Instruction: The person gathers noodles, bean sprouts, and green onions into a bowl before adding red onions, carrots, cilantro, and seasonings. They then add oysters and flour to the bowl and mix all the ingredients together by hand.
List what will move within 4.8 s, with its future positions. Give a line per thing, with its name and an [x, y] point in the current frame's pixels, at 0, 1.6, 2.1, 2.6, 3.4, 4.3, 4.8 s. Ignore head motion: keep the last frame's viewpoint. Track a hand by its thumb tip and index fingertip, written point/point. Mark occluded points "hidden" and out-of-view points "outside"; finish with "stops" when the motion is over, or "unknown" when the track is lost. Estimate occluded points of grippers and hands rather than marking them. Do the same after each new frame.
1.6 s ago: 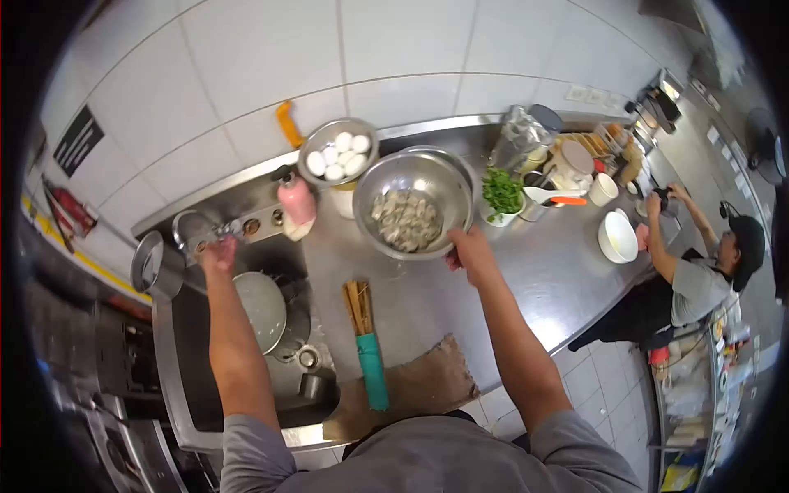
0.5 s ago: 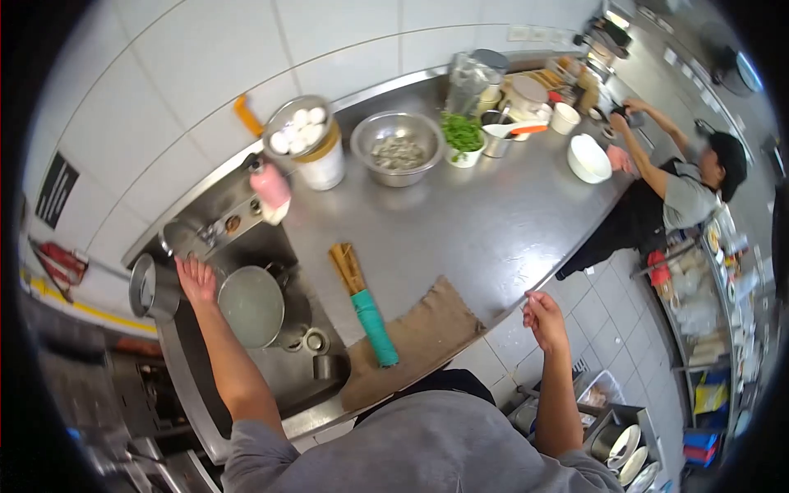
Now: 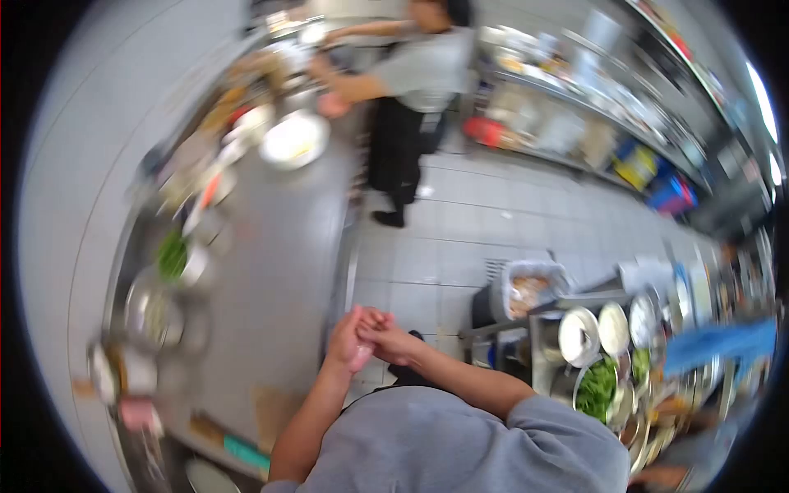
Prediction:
left hand: [354, 306]/[371, 319] [563, 172]/[560, 174] unknown
right hand: [358, 328]/[350, 320] [570, 236]/[569, 240] unknown

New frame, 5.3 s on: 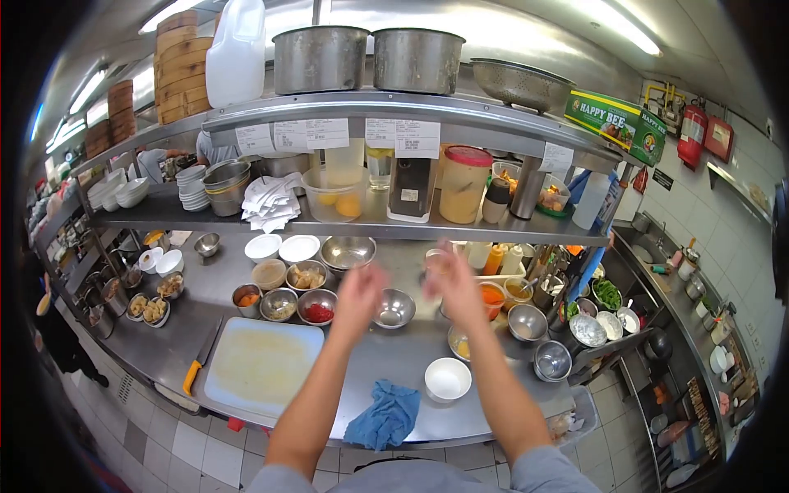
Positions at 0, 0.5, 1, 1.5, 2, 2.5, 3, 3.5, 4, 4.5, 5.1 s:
small white order ticket: [556, 158] [556, 158] [556, 158] [556, 158] [557, 162] [600, 173] hidden hidden hidden hidden hidden
crumpled blue cloth: [385, 415] [389, 429] [373, 381] stops
large steel mixing bowl: hidden hidden hidden hidden hidden hidden [545, 74] [523, 35] [359, 394] outside outside
left hand: [379, 282]/[379, 275] [390, 419]/[386, 412] [359, 424]/[349, 409] [365, 439]/[359, 430] [387, 419]/[386, 413] [324, 431]/[323, 427] [316, 445]/[313, 440] outside outside/[274, 484] outside outside
right hand: [429, 271]/[439, 246] [398, 420]/[393, 409] [537, 54]/[537, 41] [596, 120]/[596, 128] [568, 151]/[562, 151] [613, 160]/[598, 165] [576, 76]/[578, 61] [534, 23]/[535, 16] [482, 421]/[471, 419] outside outside

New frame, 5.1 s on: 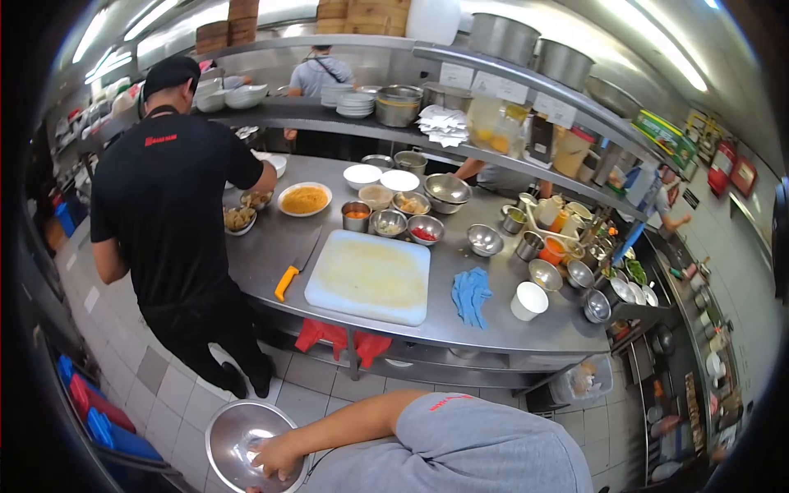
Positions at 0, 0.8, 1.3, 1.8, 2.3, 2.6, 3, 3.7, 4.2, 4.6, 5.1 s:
large steel mixing bowl: [255, 449] [189, 447] [159, 443] [130, 444] [70, 326] [74, 293] [76, 268] [102, 256] [76, 227] [85, 222] [77, 213]

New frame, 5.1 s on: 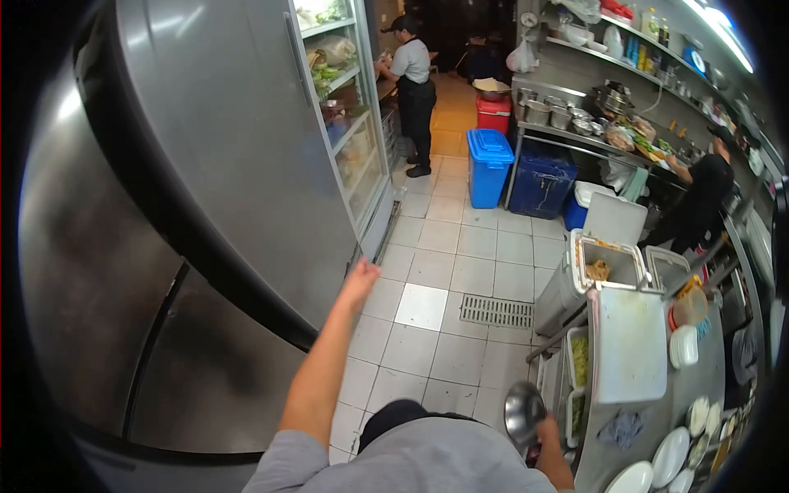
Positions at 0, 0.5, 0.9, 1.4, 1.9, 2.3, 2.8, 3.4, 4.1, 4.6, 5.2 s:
large steel mixing bowl: [524, 417] [510, 266] [493, 214] [464, 157] [442, 250] [429, 241] [431, 245] [438, 252] [438, 249] [436, 248] [397, 241]
glass refrigerator door: [349, 123] [333, 123] [319, 124] [333, 130] [415, 97] [410, 103] stops
left hand: [379, 270]/[365, 258] [341, 126]/[322, 126] [327, 115]/[309, 130] [434, 159]/[418, 169] [463, 246]/[459, 250] [441, 249]/[443, 251] [448, 244]/[451, 247] [455, 246]/[460, 246] [455, 242]/[459, 245] [454, 241]/[456, 244] [412, 241]/[413, 245]
right hand: [539, 423]/[546, 414] [526, 281]/[528, 279] [515, 217]/[515, 219] [471, 144]/[469, 148] [469, 176]/[465, 177] [471, 169]/[472, 171] [348, 211]/[342, 210] [336, 214]/[330, 211] [336, 215]/[329, 212] [339, 213]/[333, 211] [367, 215]/[362, 215]

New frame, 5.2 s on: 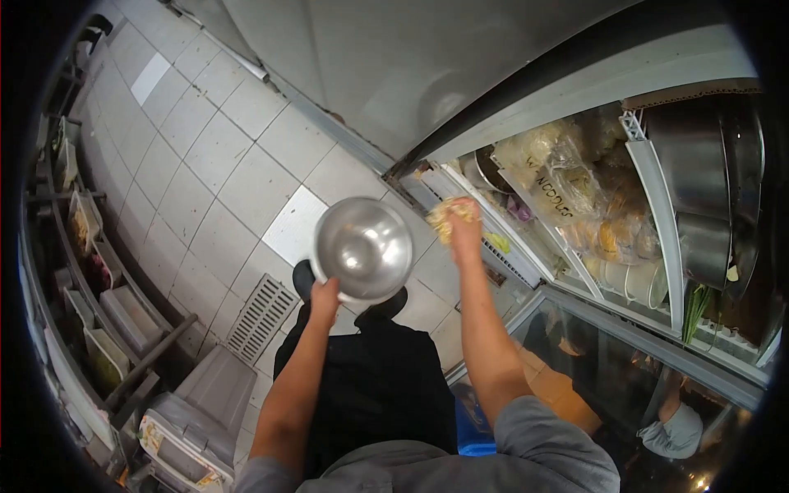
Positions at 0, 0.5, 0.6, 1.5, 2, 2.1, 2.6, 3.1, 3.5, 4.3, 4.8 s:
large steel mixing bowl: [362, 250] [402, 258] [420, 264] [501, 334] [569, 380] [573, 381] [537, 384] [589, 380] [674, 334] [482, 456] [174, 402]
handful of bean sprouts: [449, 217] [388, 262] [401, 264] [474, 333] [566, 390] [565, 393] [536, 394] [585, 390] [667, 346] [460, 467] [187, 414]
handful of cut green onions: hidden hidden hidden hidden hidden hidden hidden hidden hidden outside [178, 402]
left hand: [336, 281]/[338, 278] [370, 289]/[372, 276] [383, 298]/[383, 280] [442, 410]/[433, 351] [479, 450]/[489, 394] [484, 451]/[496, 395] [455, 459]/[464, 401] [518, 456]/[521, 403] [624, 404]/[624, 352] outside/[408, 452] [170, 434]/[175, 413]
right hand: [443, 212]/[450, 202] [392, 278]/[399, 240] [392, 283]/[393, 251] [491, 326]/[516, 289] unknown

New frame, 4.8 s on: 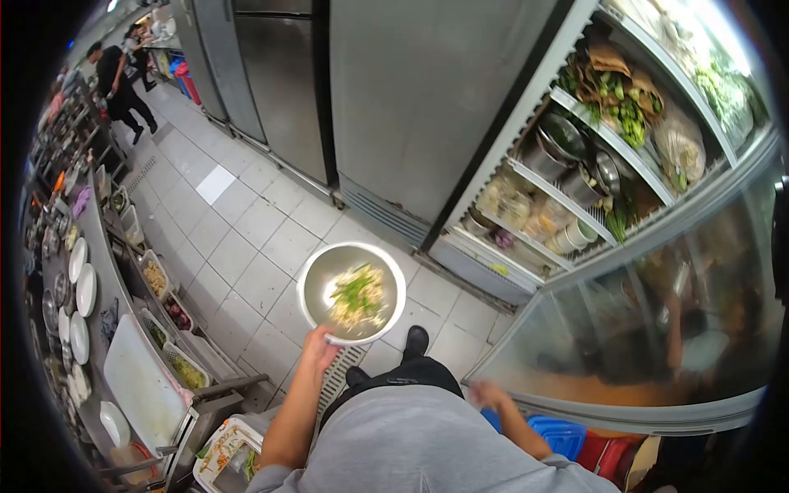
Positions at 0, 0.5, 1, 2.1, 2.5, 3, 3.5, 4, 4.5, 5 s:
large steel mixing bowl: [351, 293] [258, 299] [203, 224] [161, 114] [172, 77] [143, 106] [162, 125] [181, 106] stops
glass refrigerator door: [641, 320] [606, 305] [550, 195] hidden hidden hidden hidden hidden hidden hidden
handful of bean sprouts: [357, 302] [266, 304] [212, 223] [165, 113] [176, 78] [148, 105] [166, 124] [183, 106] stops
handful of cut green onions: [356, 291] [262, 298] [207, 220] [164, 112] [175, 76] [147, 103] [165, 124] [184, 105] stops
solid gray refrigerator door: [228, 68] [228, 68] [228, 68] [222, 25] [183, 33] [160, 52] stops
left hand: [331, 329]/[336, 319] [252, 335]/[257, 326] [200, 254]/[206, 248] [157, 125]/[161, 126] [169, 86]/[172, 88] [145, 112]/[146, 113] [155, 131]/[158, 132] [171, 114]/[175, 117] stops
right hand: [473, 399]/[470, 391] [456, 362]/[460, 364] [356, 208]/[363, 209] [224, 13]/[235, 12] [221, 38]/[221, 40] [219, 37]/[222, 36] [223, 46]/[228, 42] [239, 38]/[252, 27] [248, 34]/[261, 28] [243, 40]/[252, 34]

